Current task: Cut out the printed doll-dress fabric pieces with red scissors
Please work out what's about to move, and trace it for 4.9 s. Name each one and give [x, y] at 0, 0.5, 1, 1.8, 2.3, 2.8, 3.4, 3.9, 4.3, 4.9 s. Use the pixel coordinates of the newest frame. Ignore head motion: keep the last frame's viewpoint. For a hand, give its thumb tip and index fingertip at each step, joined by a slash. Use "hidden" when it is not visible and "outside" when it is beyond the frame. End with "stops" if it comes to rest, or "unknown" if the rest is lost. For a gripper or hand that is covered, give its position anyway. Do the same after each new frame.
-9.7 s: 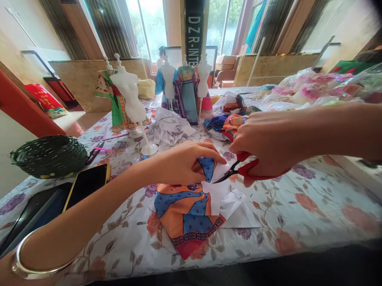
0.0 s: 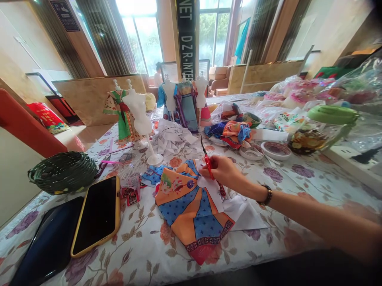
red-handled scissors: [208, 161] [209, 163] [219, 157] [227, 157] [224, 177] [220, 183] [219, 186] stops
orange and blue printed dress fabric: [192, 203] [192, 203] [196, 203] [201, 199] stops
right hand: [200, 172]/[207, 170] [199, 169]/[209, 172] [204, 165]/[212, 165] [212, 163]/[217, 167] [213, 180]/[233, 179] [213, 190]/[232, 187] [212, 192]/[230, 188] [209, 194]/[230, 194] [209, 190]/[224, 199] [208, 190]/[219, 205]

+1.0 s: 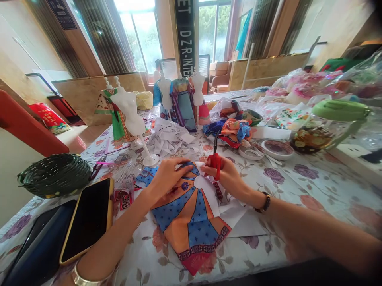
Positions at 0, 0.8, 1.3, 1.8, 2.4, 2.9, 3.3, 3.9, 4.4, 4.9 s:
red-handled scissors: [215, 159] [223, 159] [220, 180] [216, 187] [215, 190] [216, 194] [214, 193] stops
left hand: [193, 165]/[194, 163] [183, 165]/[191, 167] [191, 174]/[187, 163] [189, 174]/[184, 161] [190, 175]/[185, 162] [190, 176]/[184, 162] [191, 173]/[186, 161] stops
right hand: [199, 167]/[208, 168] [206, 166]/[213, 170] [208, 184]/[230, 183] [208, 194]/[228, 191] [207, 196]/[226, 192] [203, 200]/[226, 199] [202, 196]/[219, 205] [201, 196]/[214, 211] [203, 193]/[224, 204] [202, 193]/[223, 204]

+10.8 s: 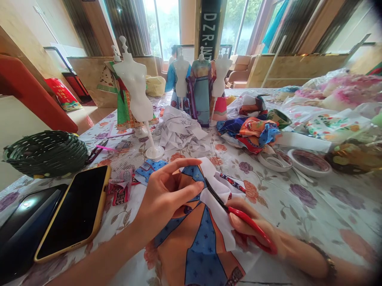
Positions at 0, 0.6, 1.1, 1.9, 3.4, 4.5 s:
red-handled scissors: [233, 212] [232, 211] [232, 211] [233, 211] [231, 212] [253, 186]
orange and blue printed dress fabric: [199, 228] [199, 230] [199, 230] [200, 230] [199, 229] [203, 235]
left hand: [205, 179]/[201, 164] [207, 182]/[203, 167] [207, 182]/[201, 166] [208, 184]/[205, 168] [204, 181]/[201, 165] [212, 204]/[229, 191]
right hand: [227, 213]/[235, 237] [225, 213]/[233, 234] [221, 213]/[235, 232] [225, 211]/[232, 234] [222, 214]/[234, 238] [226, 189]/[238, 195]

